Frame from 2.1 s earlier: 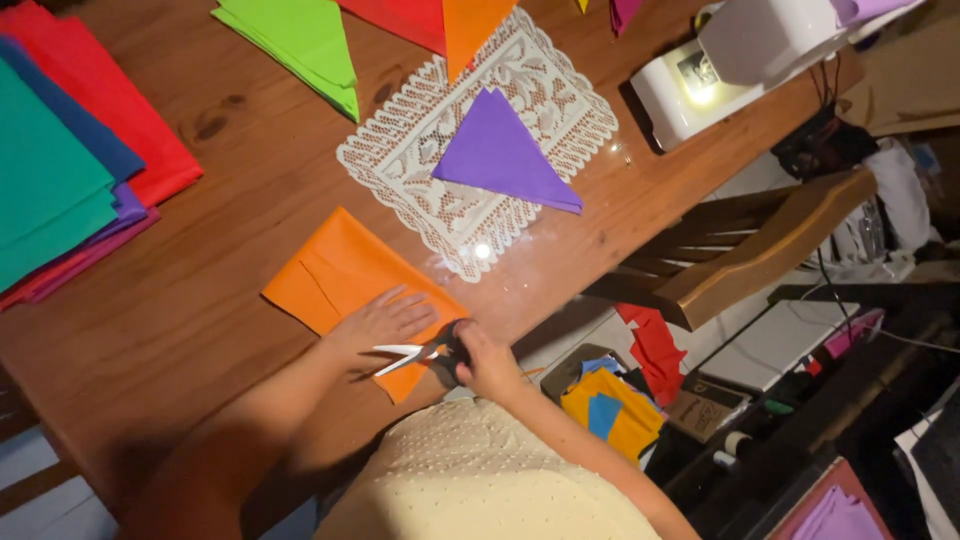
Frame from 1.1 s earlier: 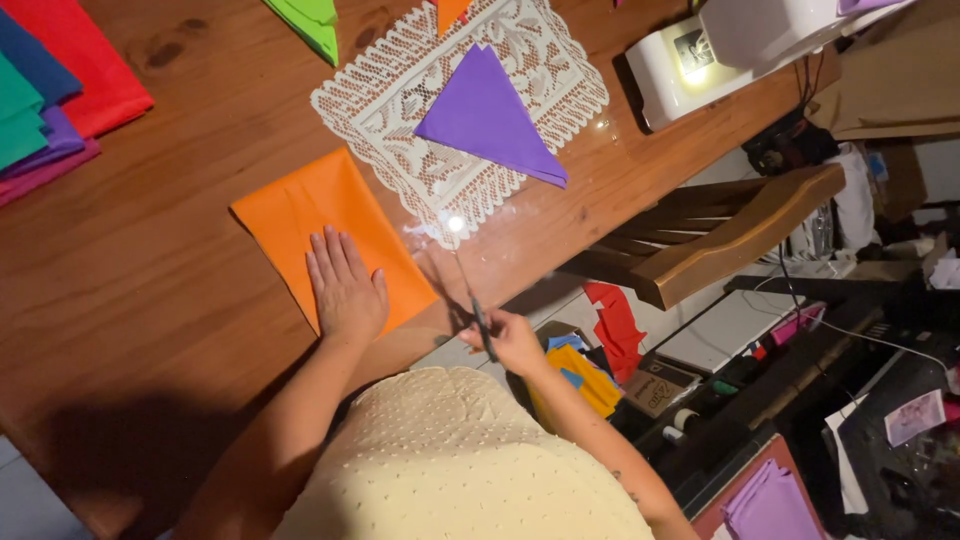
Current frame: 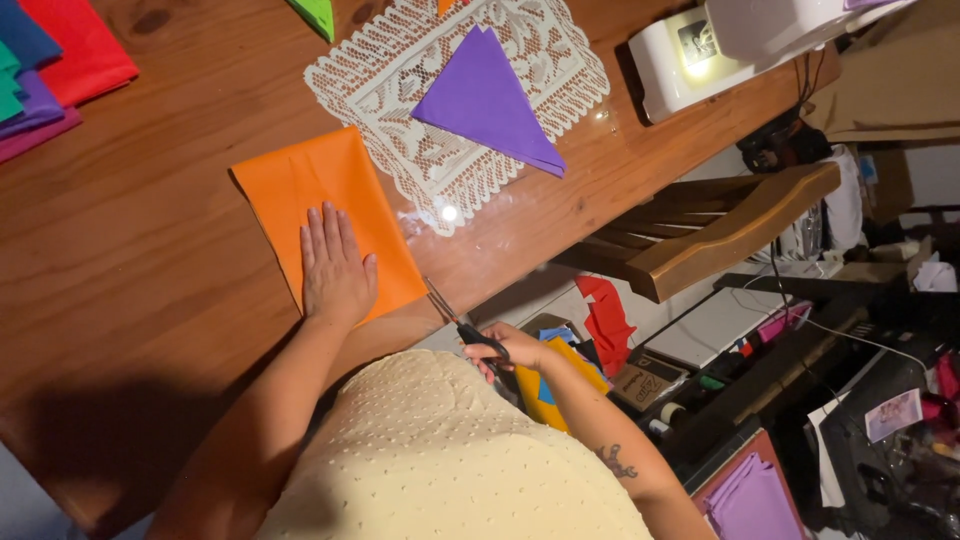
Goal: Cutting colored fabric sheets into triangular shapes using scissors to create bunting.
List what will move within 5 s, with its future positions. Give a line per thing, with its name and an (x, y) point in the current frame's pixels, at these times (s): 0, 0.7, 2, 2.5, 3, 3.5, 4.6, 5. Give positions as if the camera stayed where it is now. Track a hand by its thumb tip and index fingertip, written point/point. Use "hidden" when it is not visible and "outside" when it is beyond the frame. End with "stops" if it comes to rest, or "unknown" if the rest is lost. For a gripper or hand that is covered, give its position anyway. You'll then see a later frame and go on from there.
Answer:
black-handled scissors: (461, 327) (451, 316) (447, 310) (447, 308) (441, 298) (448, 297) (434, 298) (425, 290)
folded orange fabric sheet: (327, 228) (325, 224) (328, 222) (332, 221) (338, 209) (360, 220) (331, 221) (327, 219)
right hand: (462, 351)/(476, 362) (449, 349)/(471, 349) (445, 340)/(474, 342) (452, 338)/(479, 347) (445, 330)/(471, 330) (452, 330)/(470, 326) (438, 328)/(454, 344) (436, 319)/(448, 333)

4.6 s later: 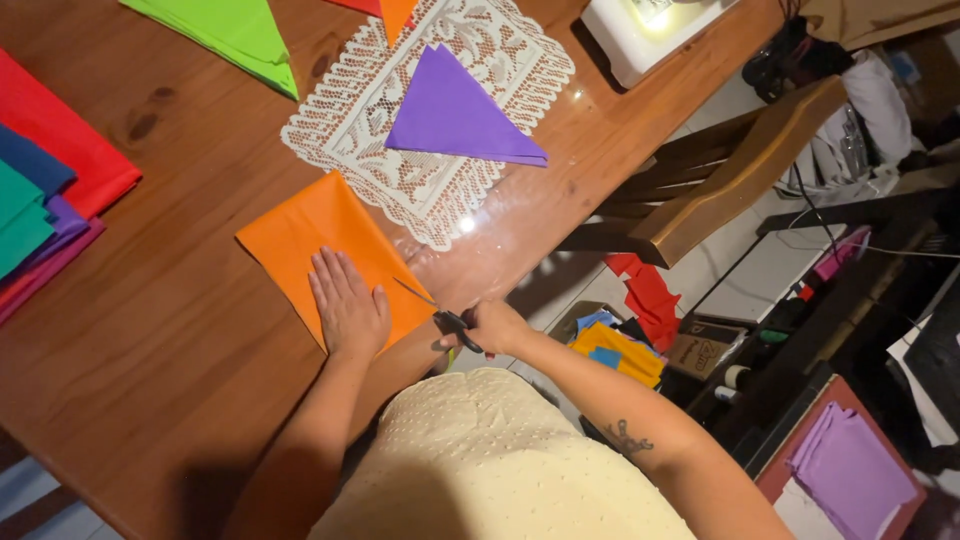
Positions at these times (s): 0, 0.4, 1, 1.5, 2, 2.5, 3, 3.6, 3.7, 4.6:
black-handled scissors: (441, 312) (431, 306) (417, 299) (403, 293) (388, 284) (376, 276) (358, 267) (340, 259) (342, 259) (318, 245)
right hand: (450, 339)/(470, 351) (447, 332)/(462, 342) (429, 324)/(443, 333) (403, 324)/(431, 327) (398, 312)/(417, 317) (382, 301)/(398, 303) (366, 295)/(385, 292) (347, 285)/(364, 282) (349, 283)/(366, 280) (325, 268)/(342, 266)

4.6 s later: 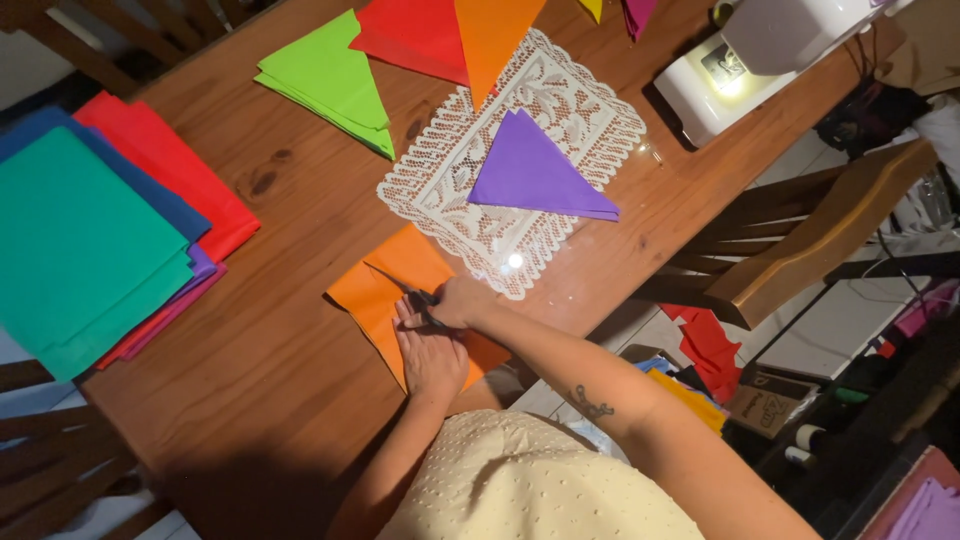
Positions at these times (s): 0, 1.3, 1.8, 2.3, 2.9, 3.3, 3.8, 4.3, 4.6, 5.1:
black-handled scissors: (411, 293) (428, 253) (430, 292) (432, 333) (440, 329) (506, 350) (530, 391) (498, 387) (496, 386) (496, 379)
folded orange fabric sheet: (408, 309) (411, 327) (394, 332) (376, 338) (364, 355) (373, 355) stops
right hand: (419, 315)/(430, 312) (427, 268)/(434, 277) unknown

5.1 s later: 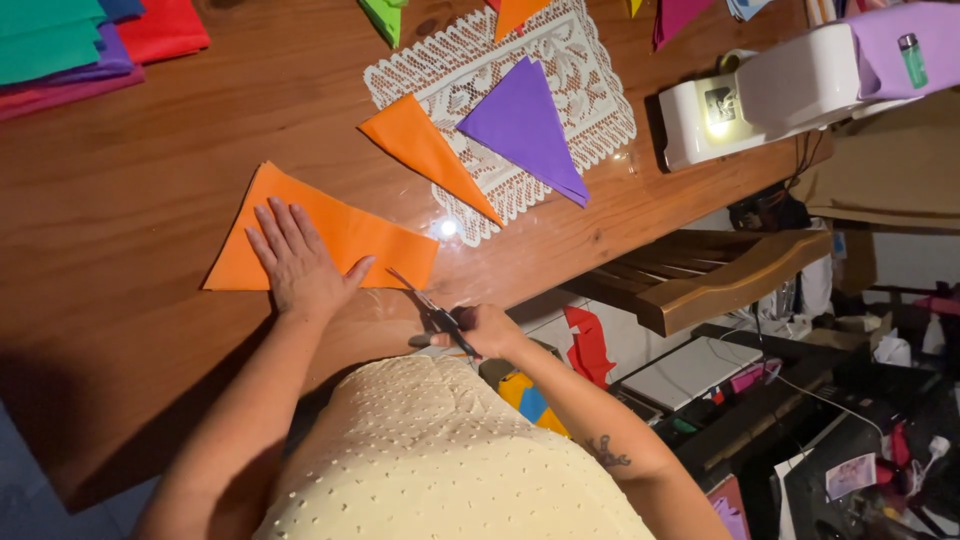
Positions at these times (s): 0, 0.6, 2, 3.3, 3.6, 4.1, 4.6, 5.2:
black-handled scissors: (434, 309) (427, 303) (406, 282) (387, 271) (383, 265) (376, 257) (369, 250) (353, 238)
left hand: (366, 257)/(294, 201) (353, 250)/(297, 203) (343, 246)/(300, 203) stops
right hand: (433, 340)/(459, 347) (427, 333)/(452, 339) (407, 317)/(425, 327) (392, 301)/(398, 300) (389, 296)/(398, 300) (379, 286)/(394, 294) (372, 282)/(382, 287) (361, 266)/(368, 266)

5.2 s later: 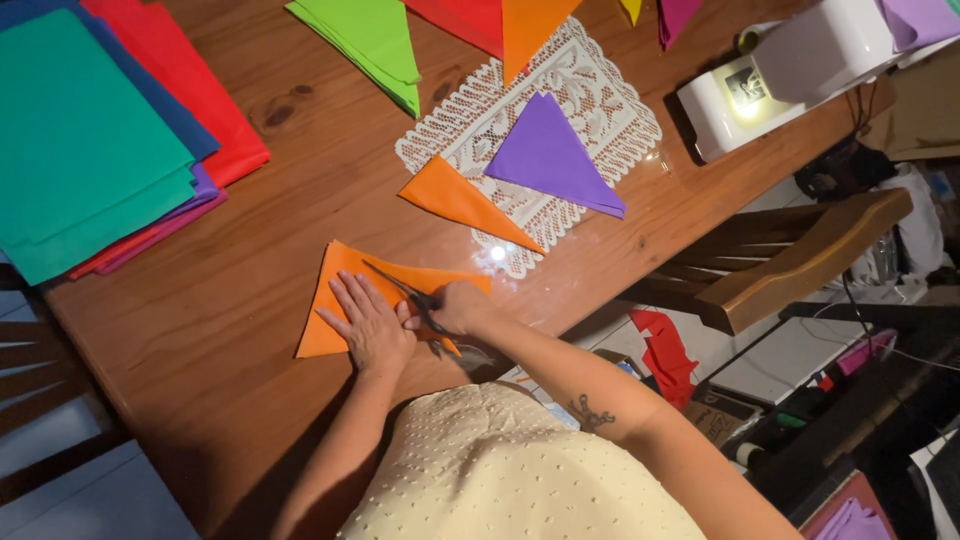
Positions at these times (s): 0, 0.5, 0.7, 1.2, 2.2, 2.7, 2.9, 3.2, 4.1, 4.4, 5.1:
black-handled scissors: (413, 294) (399, 288) (395, 286) (395, 284) (621, 375) (586, 258) (595, 244) (598, 237) (609, 242) stops
folded orange fabric sheet: (362, 306) (359, 308) (358, 308) (358, 310) (362, 298) hidden hidden hidden (346, 267) stops
orange fabric triangle: (458, 201) (458, 201) (458, 201) (458, 201) (458, 201) (458, 201) (458, 201) (458, 201) (468, 253) (478, 262) (522, 279)
right hand: (424, 318)/(430, 316) (411, 312)/(421, 313) (408, 308)/(419, 310) (400, 302)/(414, 305) (613, 385)/(638, 371) (598, 281)/(605, 268) (611, 261)/(615, 257) (581, 254)/(589, 240) (489, 292)/(482, 287) (527, 283)/(521, 290) (614, 272)/(614, 282)

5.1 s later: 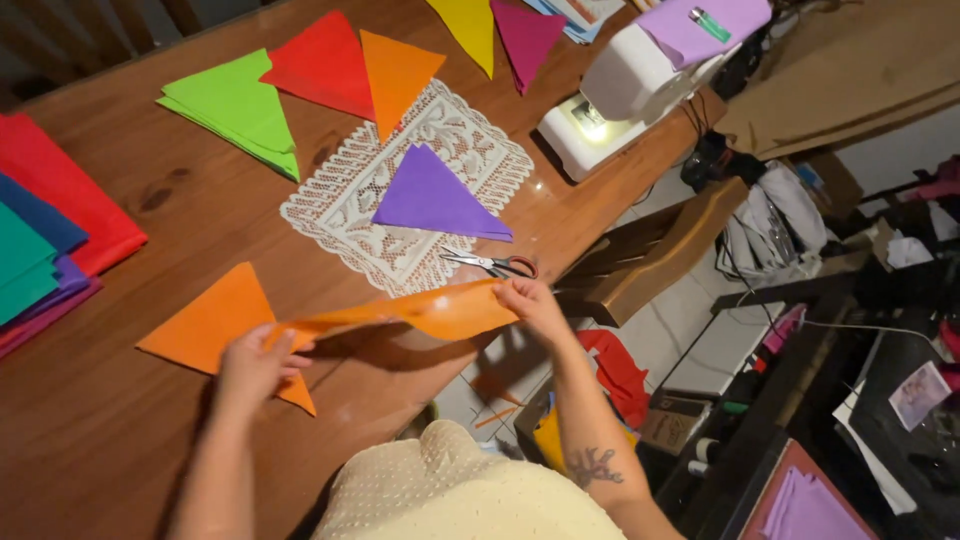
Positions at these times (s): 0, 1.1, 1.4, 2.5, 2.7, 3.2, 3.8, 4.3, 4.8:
orange fabric triangle: (413, 312) (385, 315) (395, 306) (414, 314) (430, 311) (422, 328) (428, 331) (424, 332) (417, 330)
left hand: (293, 332)/(277, 324) (369, 314)/(369, 317) (367, 322)/(362, 320) (414, 349)/(388, 334) (376, 363)/(356, 346) (347, 359)/(330, 334) (354, 356)/(341, 347) (342, 346)/(337, 351) (333, 346)/(333, 345)
right hand: (492, 289)/(495, 298) (438, 294)/(438, 300) (416, 292)/(425, 268) (428, 279)/(432, 277) (456, 278)/(464, 282) (467, 297)/(463, 306) (474, 300)/(470, 309) (465, 312)/(460, 315) (451, 320)/(458, 308)

